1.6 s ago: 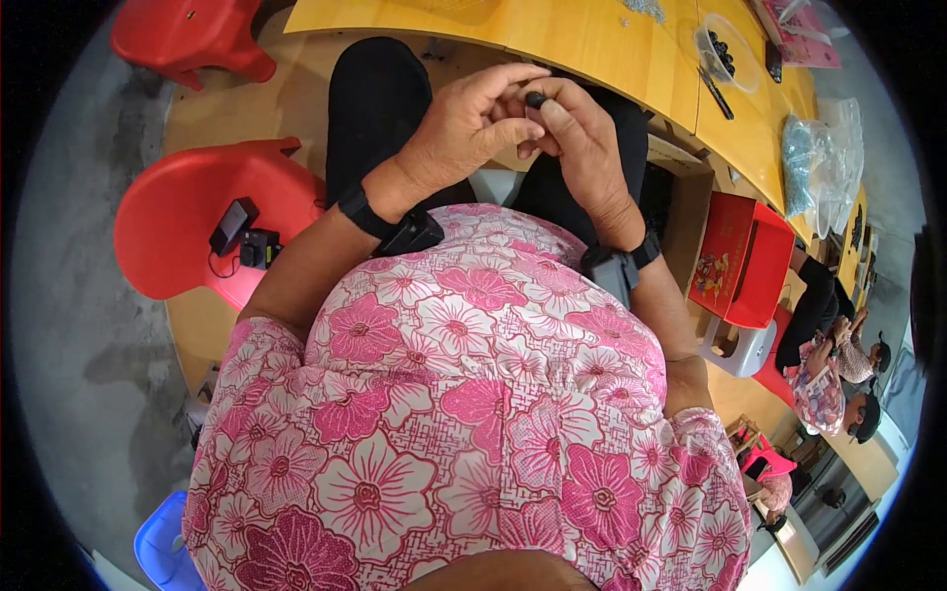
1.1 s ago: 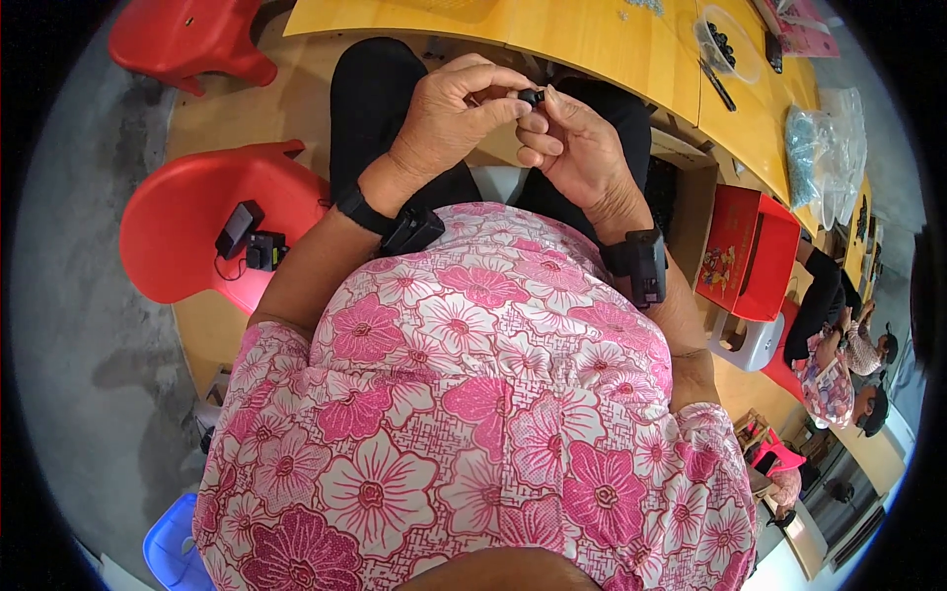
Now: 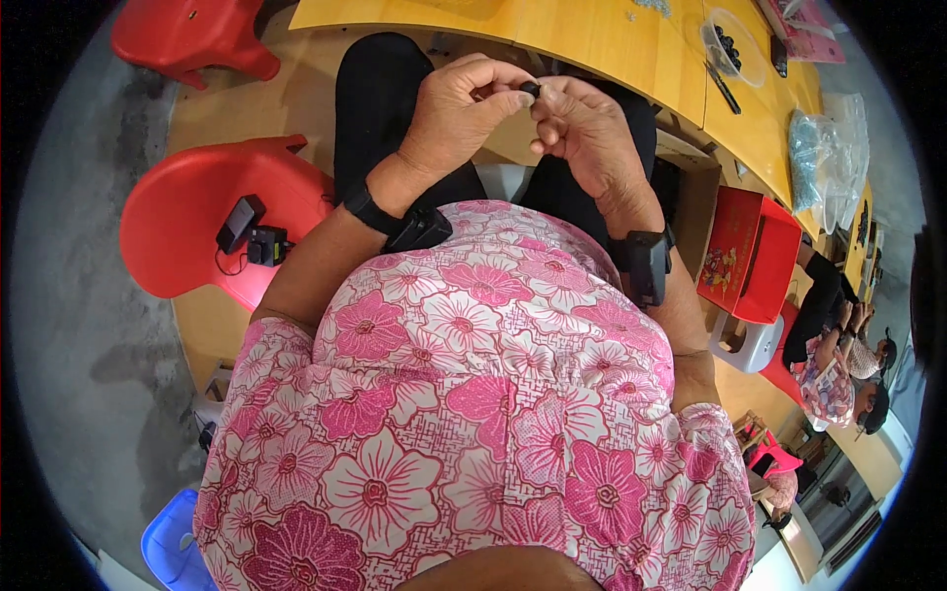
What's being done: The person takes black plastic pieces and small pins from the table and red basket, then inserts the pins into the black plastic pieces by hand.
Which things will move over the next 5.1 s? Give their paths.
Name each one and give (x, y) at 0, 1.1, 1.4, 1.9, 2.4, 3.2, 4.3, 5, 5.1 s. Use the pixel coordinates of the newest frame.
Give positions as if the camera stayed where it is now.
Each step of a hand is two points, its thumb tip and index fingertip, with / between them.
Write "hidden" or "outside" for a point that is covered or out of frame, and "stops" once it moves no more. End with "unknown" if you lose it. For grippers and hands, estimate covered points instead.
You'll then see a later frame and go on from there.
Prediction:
black plastic cap piece: (530, 90) (515, 90) (515, 90) (516, 91) (516, 89) (505, 101) (521, 97) stops
left hand: (523, 99)/(528, 83) (496, 92)/(510, 94) (500, 93)/(514, 92) (502, 93)/(514, 89) (509, 97)/(517, 84) (514, 123)/(515, 79) (516, 109)/(521, 87) (524, 102)/(527, 84) (523, 103)/(526, 85)
right hand: (551, 87)/(535, 93) (526, 91)/(519, 80) (529, 90)/(520, 77) (528, 90)/(520, 78) (542, 80)/(518, 84) (505, 111)/(502, 104) (544, 88)/(510, 109) (554, 75)/(524, 103) (551, 78)/(523, 105)

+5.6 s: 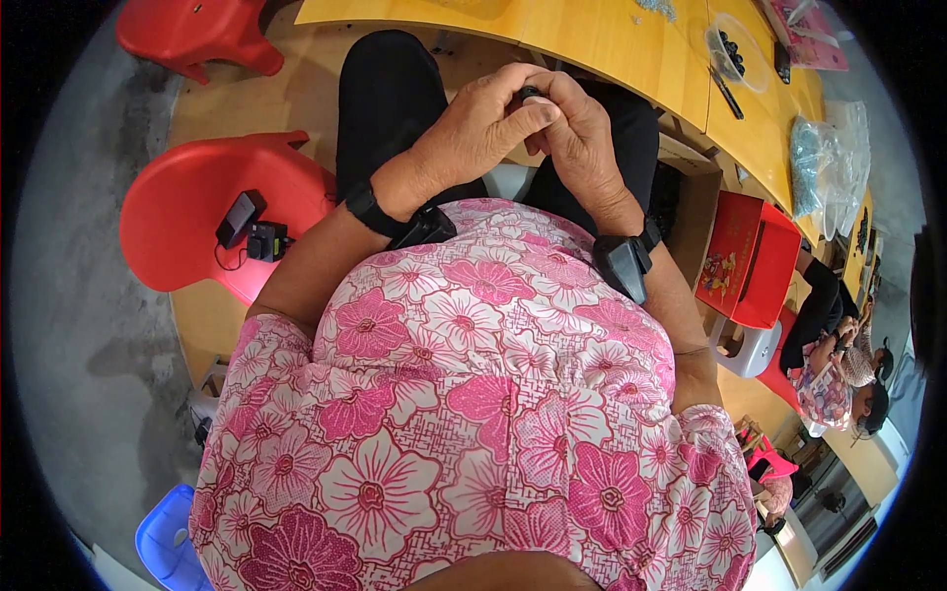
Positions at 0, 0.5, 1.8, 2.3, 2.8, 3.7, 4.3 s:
black plastic cap piece: hidden hidden hidden outside outside (600, 60) (589, 58)
left hand: (555, 113)/(549, 85) (549, 105)/(551, 82) (579, 55)/(595, 53) (572, 65)/(587, 59) (570, 59)/(587, 53) (598, 70)/(599, 53) (591, 64)/(587, 57)
right hand: (536, 98)/(521, 95) (536, 98)/(524, 97) (695, 16)/(691, 11) outside outside (598, 68)/(611, 59) (653, 45)/(654, 38)

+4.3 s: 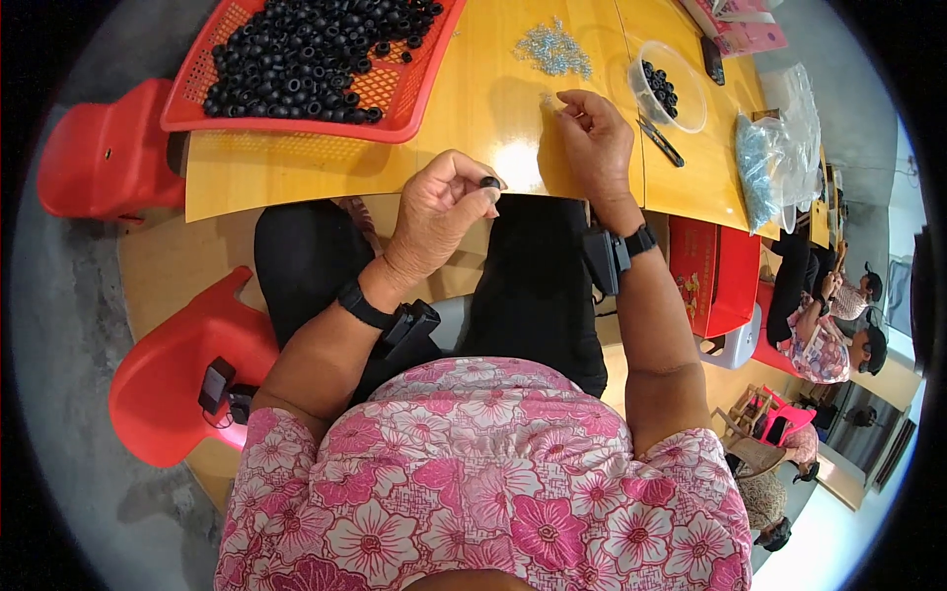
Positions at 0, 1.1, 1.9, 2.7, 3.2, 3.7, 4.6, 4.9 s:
black plastic cap piece: (490, 183) (492, 188) (497, 186) (497, 185) hidden hidden (505, 198) (507, 180)
small metal pin: (546, 98) (546, 98) hidden (536, 103) (537, 107) (533, 101) (516, 120) (516, 121)
right hand: (561, 115)/(561, 104) (541, 112)/(547, 102) (540, 102)/(542, 95) (544, 114)/(546, 105) (542, 117)/(546, 108) (541, 116)/(544, 105) (530, 128)/(532, 120) (528, 129)/(530, 120)

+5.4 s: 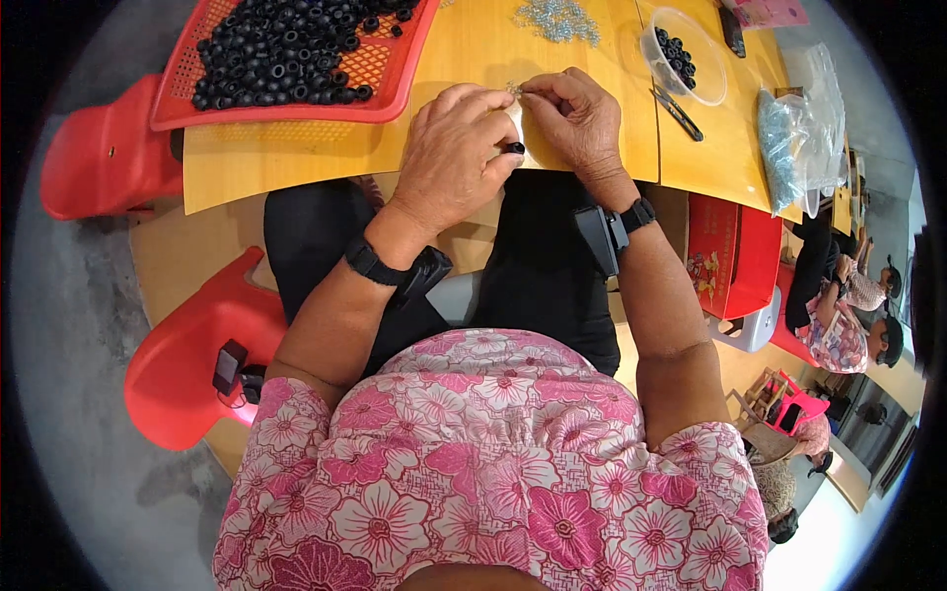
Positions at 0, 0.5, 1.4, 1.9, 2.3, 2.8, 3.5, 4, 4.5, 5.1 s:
black plastic cap piece: (513, 148) (516, 146) (516, 142) (513, 141) (510, 136) (509, 127) (472, 190) (470, 217) (475, 223) (452, 230)
small metal pin: (516, 92) (519, 91) (515, 91) (514, 92) (521, 84) (536, 76) (481, 193) (481, 218) hidden hidden
left hand: (511, 155)/(504, 141) (513, 155)/(508, 139) (514, 150)/(505, 136) (513, 149)/(506, 133) (508, 143)/(501, 129) (505, 135)/(499, 121) (473, 203)/(463, 180) (471, 229)/(461, 208) (469, 237)/(473, 213) (443, 245)/(452, 220)
right hand: (532, 99)/(532, 90) (527, 97)/(529, 94) (529, 98)/(520, 86) (527, 95)/(522, 90) (531, 90)/(532, 85) (546, 83)/(549, 78) (494, 191)/(496, 180) (494, 220)/(501, 207) (491, 224)/(490, 222) (467, 245)/(434, 231)

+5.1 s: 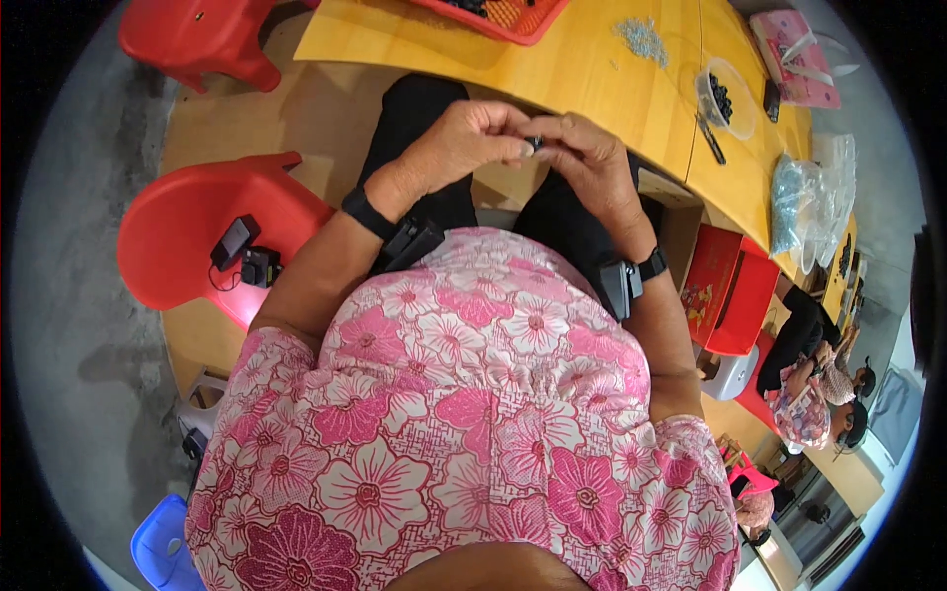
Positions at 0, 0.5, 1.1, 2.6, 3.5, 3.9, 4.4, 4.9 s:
black plastic cap piece: (533, 143) (501, 124) (504, 124) (518, 126) (512, 123) (507, 125) (553, 159) (559, 171)
small black plastic insert: hidden hidden hidden hidden hidden (588, 45) (588, 152) (586, 174)
left hand: (524, 150)/(533, 138) (494, 127)/(504, 123) (495, 129)/(502, 123) (511, 132)/(519, 125) (507, 129)/(514, 122) (500, 129)/(507, 123) (544, 168)/(551, 157) (554, 183)/(560, 169)
right hand: (542, 156)/(527, 130) (537, 102)/(520, 73) outside outside outside (587, 57)/(587, 42) (596, 161)/(597, 136) (595, 182)/(593, 158)

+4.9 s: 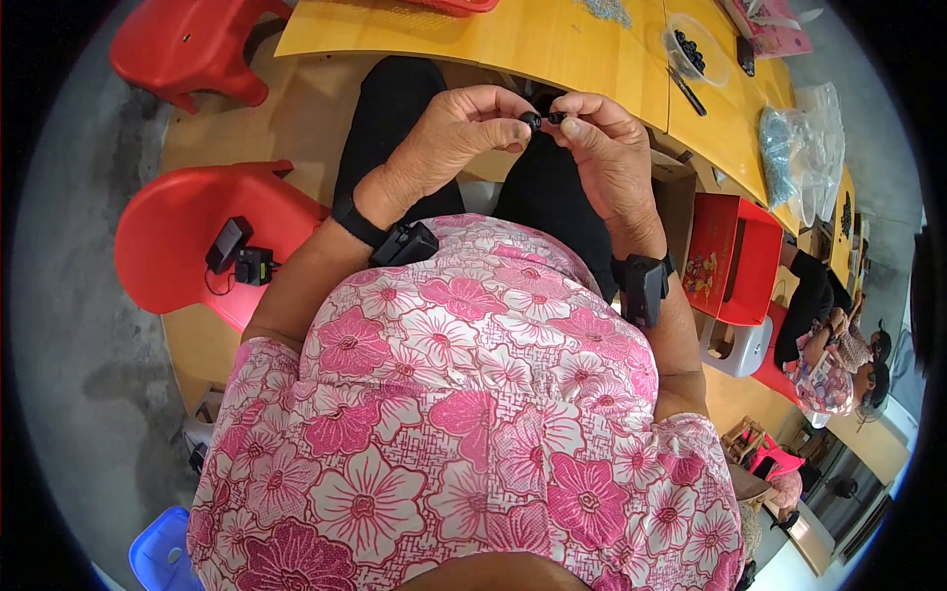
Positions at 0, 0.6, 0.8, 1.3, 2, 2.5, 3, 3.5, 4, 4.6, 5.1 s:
black plastic cap piece: (530, 121) (521, 117) (520, 119) (521, 118) (518, 115) (517, 116) (514, 112) (512, 112) (512, 115) (509, 125) (503, 124)
small black plastic insert: (556, 118) (540, 115) (539, 115) (538, 116) (529, 115) (529, 116) (525, 112) (524, 111) (523, 117) (521, 125) (513, 123)
left hand: (525, 131)/(531, 121) (509, 118)/(521, 116) (509, 123)/(522, 120) (511, 123)/(524, 119) (511, 120)/(522, 114) (507, 120)/(518, 117) (503, 118)/(515, 112) (505, 118)/(516, 108) (508, 126)/(513, 110) (504, 135)/(510, 121) (499, 133)/(506, 118)
right hand: (566, 125)/(561, 103) (549, 123)/(543, 102) (545, 123)/(541, 103) (546, 124)/(539, 107) (540, 117)/(535, 106) (533, 122)/(528, 105) (534, 114)/(528, 99) (535, 109)/(504, 91) (531, 113)/(513, 88) (529, 120)/(507, 127) (526, 115)/(505, 133)

